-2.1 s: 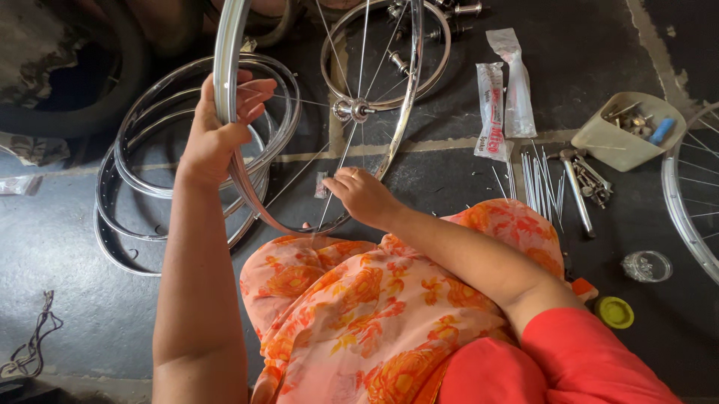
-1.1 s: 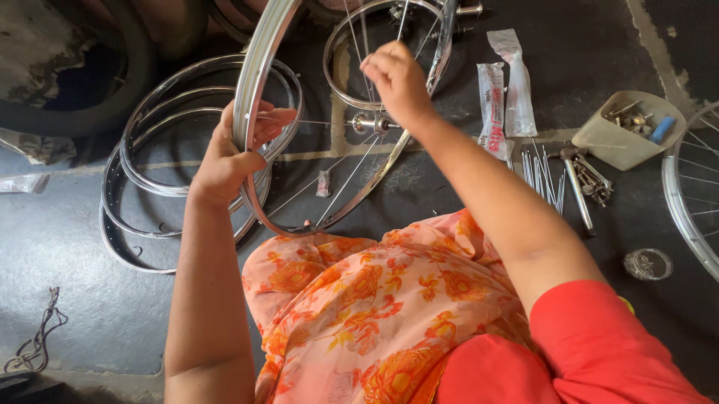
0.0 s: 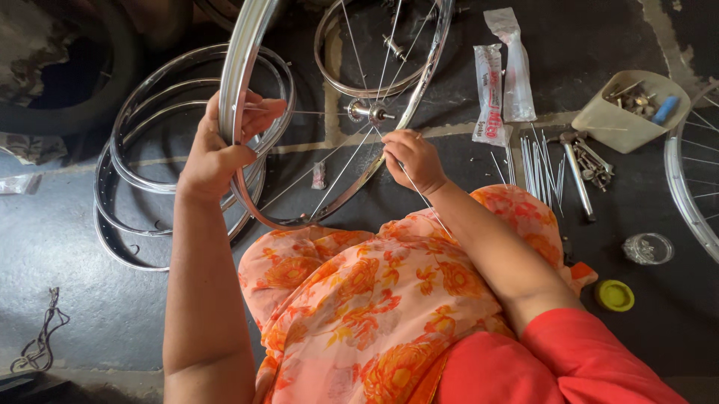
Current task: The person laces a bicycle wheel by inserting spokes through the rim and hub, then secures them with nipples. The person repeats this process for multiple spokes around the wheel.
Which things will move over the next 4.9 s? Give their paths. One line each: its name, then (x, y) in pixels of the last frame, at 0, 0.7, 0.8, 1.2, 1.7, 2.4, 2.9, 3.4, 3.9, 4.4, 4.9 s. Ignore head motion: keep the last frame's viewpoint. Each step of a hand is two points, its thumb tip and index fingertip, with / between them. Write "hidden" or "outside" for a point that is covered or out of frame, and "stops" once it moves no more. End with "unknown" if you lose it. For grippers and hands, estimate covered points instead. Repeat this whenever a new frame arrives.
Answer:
thin steel spoke: (412, 182) (407, 181) (409, 183) (391, 187) (378, 192) (374, 192) (368, 192) (367, 186) (371, 125) (375, 42) (368, 48)
left hand: (246, 156)/(252, 95) (247, 163)/(254, 102) (247, 164)/(254, 101) (248, 166)/(253, 102) (248, 170)/(255, 107) (247, 170)/(254, 109) (246, 171)/(251, 109) (244, 172)/(250, 110) (245, 172)/(252, 110) (247, 178)/(254, 118) (250, 178)/(256, 117)
right hand: (387, 150)/(386, 146) (383, 143)/(377, 136) (383, 143)/(376, 136) (383, 145)/(375, 137) (376, 148)/(374, 138) (372, 148)/(372, 137) (370, 148)/(370, 133) (370, 149)/(371, 130) (373, 139)/(374, 125) (375, 107)/(374, 103) (364, 108)/(371, 108)

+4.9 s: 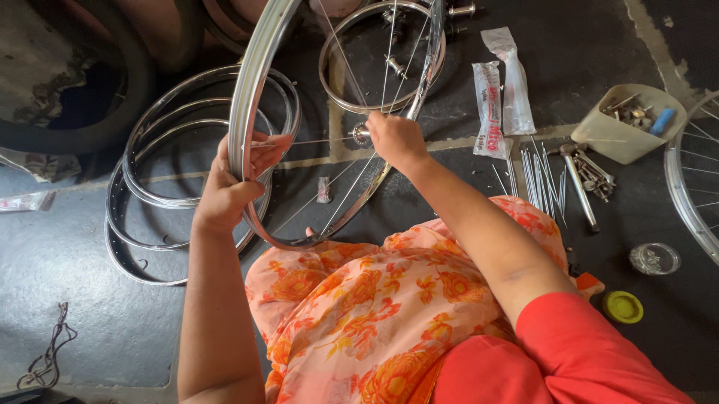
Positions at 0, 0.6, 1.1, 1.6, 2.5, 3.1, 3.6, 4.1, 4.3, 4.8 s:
partly laced bicycle wheel (chrome rim with hub): (338, 117) (339, 118) (333, 121) (335, 119) (320, 116) (346, 110) (364, 120) (344, 125) (349, 126) (348, 132)
thin steel spoke: (371, 67) (357, 56) (340, 54) (357, 50) (341, 53) (332, 77) (347, 92) stops
left hand: (257, 192)/(263, 134) (259, 198)/(264, 140) (263, 213)/(261, 158) (266, 215)/(261, 162) (259, 226)/(240, 182) (328, 252)/(298, 206) (324, 159)/(282, 77) (309, 184)/(321, 121) (315, 189)/(328, 124) (254, 160)/(306, 145)
right hand: (367, 124)/(375, 124) (370, 113)/(365, 116) (357, 86)/(355, 89) (357, 60)/(346, 58) (332, 52)/(324, 53) (331, 87)/(321, 90) (344, 125)/(332, 123) (337, 149)/(322, 145) (341, 149)/(328, 150) (328, 158)/(316, 156)

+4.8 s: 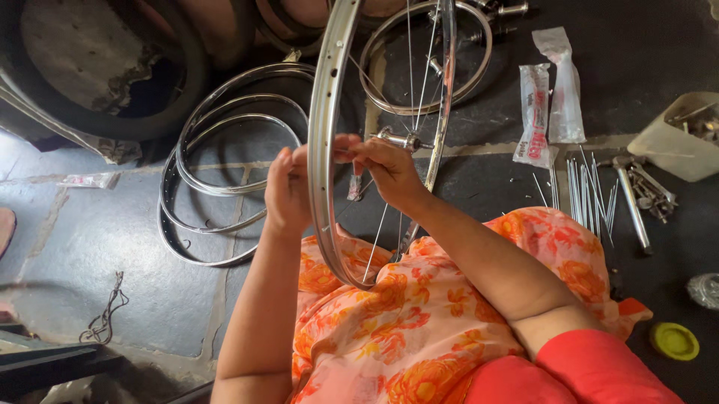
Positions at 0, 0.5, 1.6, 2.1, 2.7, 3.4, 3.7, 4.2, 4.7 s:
partly laced bicycle wheel (chrome rim with hub): (382, 132) (391, 134) (347, 130) (319, 125) (315, 129) (319, 132) (321, 131) (327, 132) (327, 132)
left hand: (290, 155)/(340, 143) (365, 153)/(376, 148) (324, 158)/(331, 156) (293, 167)/(298, 168) (292, 180)/(292, 185) (300, 183)/(300, 187) (298, 186)/(298, 189) (307, 195)/(305, 196) (304, 196)/(304, 197)
right hand: (362, 157)/(350, 154) (364, 151)/(355, 141) (398, 164)/(397, 140) (385, 175)/(386, 161) (373, 167)/(378, 157) (376, 167)/(385, 154) (376, 166)/(384, 153) (380, 164)/(387, 154) (382, 167)/(388, 153)

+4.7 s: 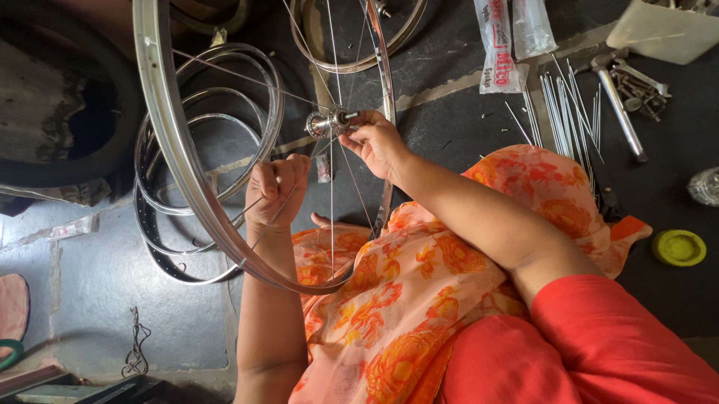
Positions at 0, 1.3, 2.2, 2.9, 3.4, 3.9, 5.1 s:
partly laced bicycle wheel (chrome rim with hub): (277, 118) (273, 117) (279, 114) (281, 113) (282, 112) (283, 113) (295, 115)
left hand: (268, 200)/(270, 199) (267, 214)/(266, 212) (276, 212)/(277, 211) (281, 206)/(280, 209) (282, 205)/(282, 209) (278, 208)/(283, 209) (286, 195)/(290, 189)
right hand: (351, 133)/(353, 116) (350, 127)/(357, 113) (347, 126)/(358, 108) (345, 122)/(360, 110) (346, 116)/(360, 109) (369, 126)/(377, 109) (355, 136)/(347, 130)

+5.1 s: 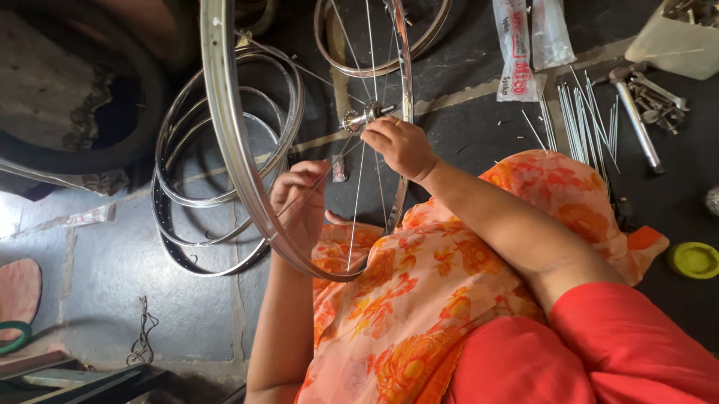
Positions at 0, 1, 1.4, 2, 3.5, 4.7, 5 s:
partly laced bicycle wheel (chrome rim with hub): (315, 114) (315, 114) (313, 116) (336, 108) (309, 104) (312, 104) (324, 103)
thin steel spoke: hidden hidden hidden hidden (288, 54) (293, 42) (302, 45)
left hand: (302, 190)/(306, 185) (293, 203)/(285, 184) (309, 190)/(304, 178) (285, 117)/(281, 94) (290, 57)/(293, 63) (282, 29)/(290, 31) (293, 35)/(299, 41)
right hand: (370, 139)/(363, 132) (385, 137)/(375, 132) (384, 122)/(378, 119) (378, 115)/(371, 112) (376, 125)/(372, 97) (365, 124)/(363, 106) (364, 120)/(361, 99)

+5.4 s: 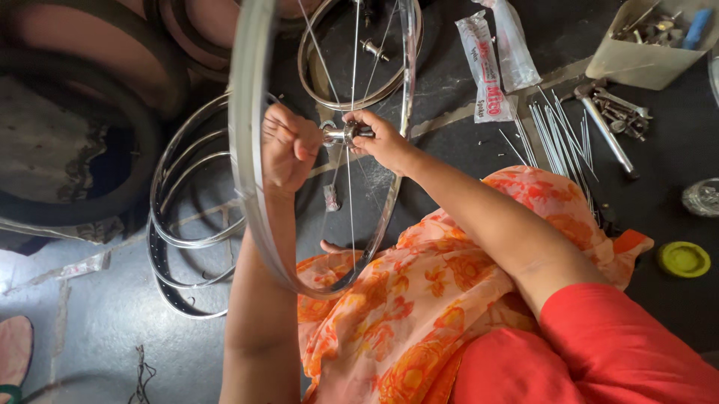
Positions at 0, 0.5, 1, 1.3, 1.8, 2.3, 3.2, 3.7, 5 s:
partly laced bicycle wheel (chrome rim with hub): (324, 129) (349, 139) (310, 138) (316, 143) (308, 143) (305, 144) (300, 143) (308, 139) (311, 143)
thin steel spoke: (294, 119) hidden hidden hidden hidden hidden hidden (278, 128) hidden
left hand: (281, 130)/(288, 129) (277, 168)/(282, 168) (272, 170)/(275, 167) (271, 171)/(277, 175) (267, 171)/(274, 171) (268, 183)/(269, 178) (259, 185)/(264, 180) (265, 121)/(271, 119) (281, 139)/(289, 140)
right hand: (354, 141)/(345, 119) (357, 136)/(354, 117) (348, 132)/(336, 124) (352, 136)/(345, 126) (352, 138)/(350, 130) (347, 147)/(345, 128) (345, 145)/(338, 128) (345, 145)/(336, 128) (352, 287)/(317, 268)

